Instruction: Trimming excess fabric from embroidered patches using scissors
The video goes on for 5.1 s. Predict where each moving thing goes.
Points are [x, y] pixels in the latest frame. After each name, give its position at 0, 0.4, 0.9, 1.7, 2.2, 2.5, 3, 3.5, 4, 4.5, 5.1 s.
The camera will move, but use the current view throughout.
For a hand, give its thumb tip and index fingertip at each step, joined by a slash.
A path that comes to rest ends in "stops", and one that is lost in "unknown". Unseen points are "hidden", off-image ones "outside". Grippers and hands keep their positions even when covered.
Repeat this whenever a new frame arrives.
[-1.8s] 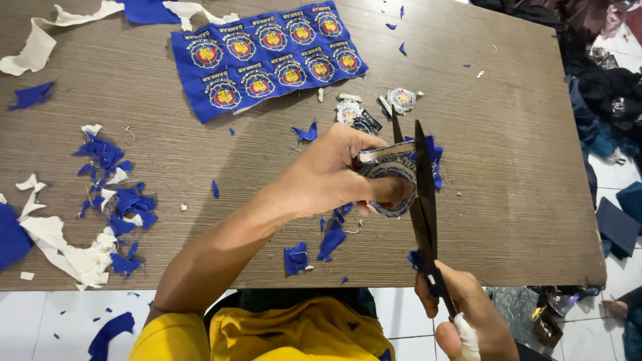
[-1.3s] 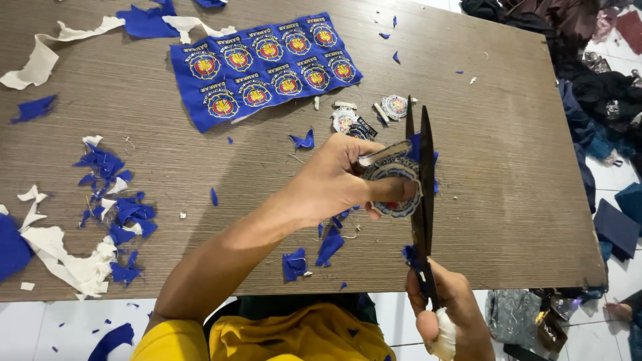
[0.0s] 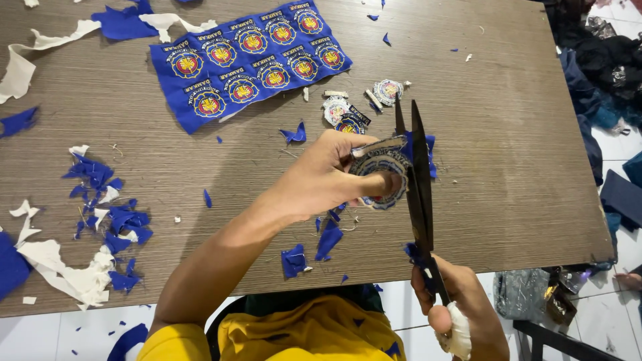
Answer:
large black scissors: [422, 229] [421, 229] [414, 228] [414, 227] [414, 228] [414, 229] [414, 226] [415, 228] [415, 231] [408, 232] [407, 231]
round embroidered patch: [382, 175] [386, 147] [384, 147] [381, 144] [373, 146] [370, 147] [382, 156] [381, 158] [371, 163] [372, 158] [378, 188]
left hand: [387, 181]/[388, 185] [401, 157]/[391, 163] [399, 166]/[396, 145] [396, 165]/[399, 144] [382, 168]/[387, 157] [378, 167]/[382, 161] [398, 167]/[403, 167] [391, 173]/[380, 180] [381, 177]/[358, 184] [385, 171]/[377, 181] [400, 166]/[397, 164]
right hand: [451, 316]/[415, 291] [446, 312]/[420, 297] [436, 314]/[408, 301] [433, 307]/[420, 300] [427, 307]/[422, 298] [420, 296]/[422, 297] [426, 316]/[411, 298] [424, 310]/[410, 294] [421, 315]/[420, 300] [414, 305]/[407, 301] [419, 316]/[398, 297]

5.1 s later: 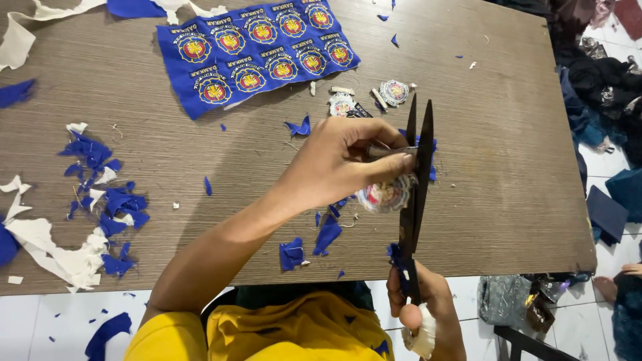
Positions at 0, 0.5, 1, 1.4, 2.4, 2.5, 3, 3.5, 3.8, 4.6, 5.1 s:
large black scissors: [409, 230] [407, 227] [408, 224] [409, 224] [410, 223] [410, 222] [412, 222] [415, 218] [416, 218] [550, 183] [588, 225]
round embroidered patch: [387, 185] [389, 179] [391, 176] [391, 178] [394, 186] [393, 186] [389, 185] [418, 166] [418, 161] [446, 194] [437, 193]
left hand: [411, 164]/[408, 162] [410, 150]/[410, 153] [409, 147]/[407, 151] [411, 146]/[410, 156] [414, 149]/[414, 161] [415, 148]/[416, 158] [413, 150]/[413, 159] [405, 144]/[407, 135] [406, 140]/[408, 129] [430, 187]/[440, 154] [430, 185]/[420, 149]
right hand: [420, 313]/[395, 295] [417, 314]/[379, 288] [416, 309]/[386, 286] [416, 308]/[389, 288] [411, 303]/[399, 292] [411, 302]/[397, 290] [410, 298]/[400, 291] [412, 298]/[391, 274] [401, 301]/[388, 282] [474, 229]/[463, 214] [446, 214]/[470, 233]

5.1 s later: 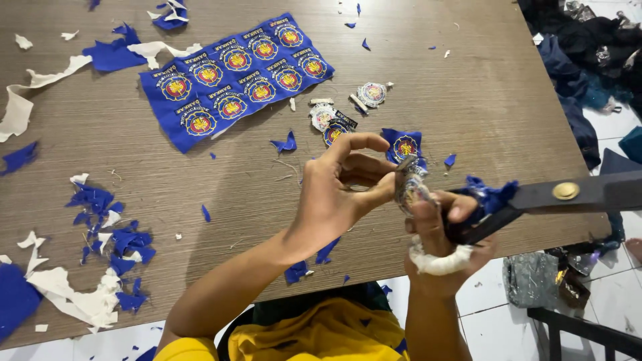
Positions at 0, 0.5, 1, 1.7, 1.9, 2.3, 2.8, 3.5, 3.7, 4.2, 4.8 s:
large black scissors: [557, 196] [515, 167] [521, 163] [539, 154] [535, 162] [421, 240] [422, 232] [419, 230] [416, 231] [420, 229] [443, 221]
round embroidered patch: [411, 188] [395, 191] [391, 203] [393, 212] [389, 206] [386, 204] [387, 206] stops
left hand: [402, 181]/[387, 149] [409, 194]/[413, 163] [398, 189]/[405, 169] [400, 202]/[405, 195] [397, 192]/[400, 184] [401, 185]/[386, 194] [403, 190]/[399, 189] [403, 189]/[398, 190] [404, 191]/[398, 192] [403, 191]/[400, 190] [401, 191]/[398, 185]
right hand: [423, 206]/[450, 220] [432, 213]/[426, 216] [413, 205]/[436, 214] [436, 180]/[452, 193] [475, 230]/[455, 211] [456, 326]/[423, 301] [428, 297]/[414, 282] [425, 295]/[419, 293] [431, 311]/[420, 300] [413, 279]/[416, 292] [448, 309]/[411, 269]

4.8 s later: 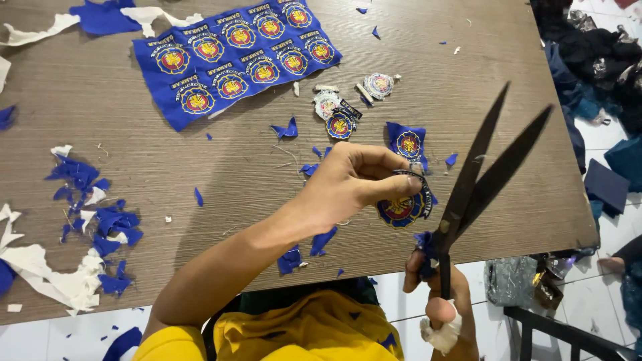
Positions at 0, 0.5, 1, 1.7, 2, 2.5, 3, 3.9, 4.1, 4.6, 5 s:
large black scissors: [450, 222] [438, 231] [426, 253] [431, 239] [430, 240] [431, 240] [431, 239] [427, 224] [431, 222] [431, 212] [434, 196]
round embroidered patch: [404, 202] [409, 184] [408, 167] [405, 178] [403, 178] [402, 178] [400, 176] [406, 171] [410, 151] [406, 159] [359, 95]
left hand: [417, 188]/[413, 182] [415, 173]/[419, 116] [411, 164]/[402, 100] [411, 171]/[410, 119] [410, 171]/[410, 122] [410, 172]/[413, 126] [403, 170]/[413, 127] [403, 168]/[410, 166] [411, 186]/[424, 133] [410, 180]/[379, 75] [359, 102]/[364, 104]
right hand: [452, 312]/[412, 267] [449, 312]/[411, 284] [448, 332]/[408, 309] [449, 324]/[414, 300] [419, 289]/[421, 303] [426, 305]/[417, 293] [420, 290]/[426, 303] [433, 298]/[400, 264] [434, 283]/[404, 258] [420, 253]/[406, 250] [421, 222]/[416, 237]

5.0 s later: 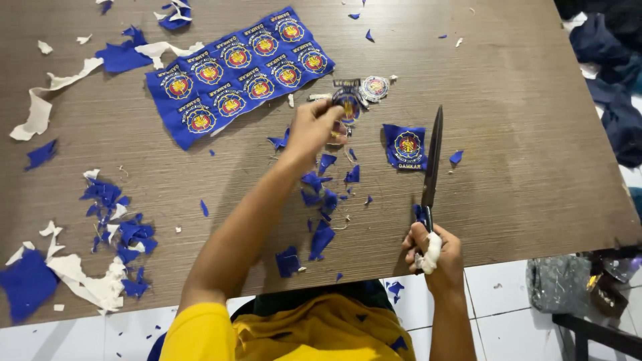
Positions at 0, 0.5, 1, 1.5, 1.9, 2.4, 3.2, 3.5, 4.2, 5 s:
large black scissors: [428, 196] [433, 195] [434, 200] [436, 194] [434, 193] [402, 163] [373, 190] [393, 185] [403, 202] [382, 203]
round embroidered patch: [346, 101] [376, 87] stops
blue fabric square with one emblem: [405, 146] [405, 146] [405, 146] [428, 143] [364, 112] [329, 227] [324, 246] [311, 243] [345, 248] [300, 222]
left hand: [343, 108]/[349, 110] [347, 79]/[344, 68] [368, 121]/[371, 94] [424, 141]/[404, 136] [363, 142]/[355, 103] [315, 272]/[345, 267] [324, 254]/[310, 239] [309, 251]/[297, 243] [348, 298]/[331, 256] [313, 261]/[306, 236]
right hand: [416, 224]/[413, 239] [417, 226]/[415, 238] [416, 225]/[411, 241] [418, 227]/[415, 239] [415, 227]/[412, 233] [398, 223]/[377, 238] [340, 255]/[348, 249] [338, 247]/[347, 242] [338, 272]/[348, 247] [354, 305]/[349, 271]

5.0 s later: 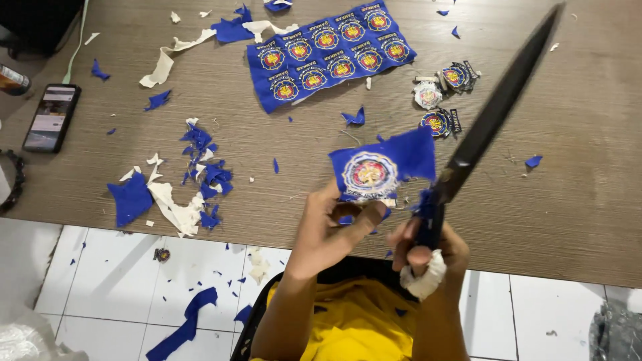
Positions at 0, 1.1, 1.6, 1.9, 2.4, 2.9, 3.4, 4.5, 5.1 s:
large black scissors: [458, 168] [553, 169] [525, 165] [530, 171] [416, 254] [406, 239] [396, 232] stops
blue fabric square with one emblem: [377, 170] [438, 181] [427, 184] [401, 167] [364, 123] [360, 147] [360, 166] [378, 158] [375, 160]
left hand: [383, 208]/[379, 186] [408, 214]/[396, 175] [395, 214]/[392, 198] [366, 178]/[366, 170] [351, 156]/[347, 147] [355, 162]/[336, 134] [360, 175]/[326, 148] [366, 174]/[333, 152] [367, 177]/[346, 153]
right hand: [415, 257]/[409, 235] [439, 197]/[442, 219] [424, 198]/[432, 217] [451, 241]/[450, 230] [452, 334]/[434, 320] [448, 321]/[415, 299] [429, 315]/[418, 299] [408, 302]/[411, 298] [423, 315]/[397, 294]

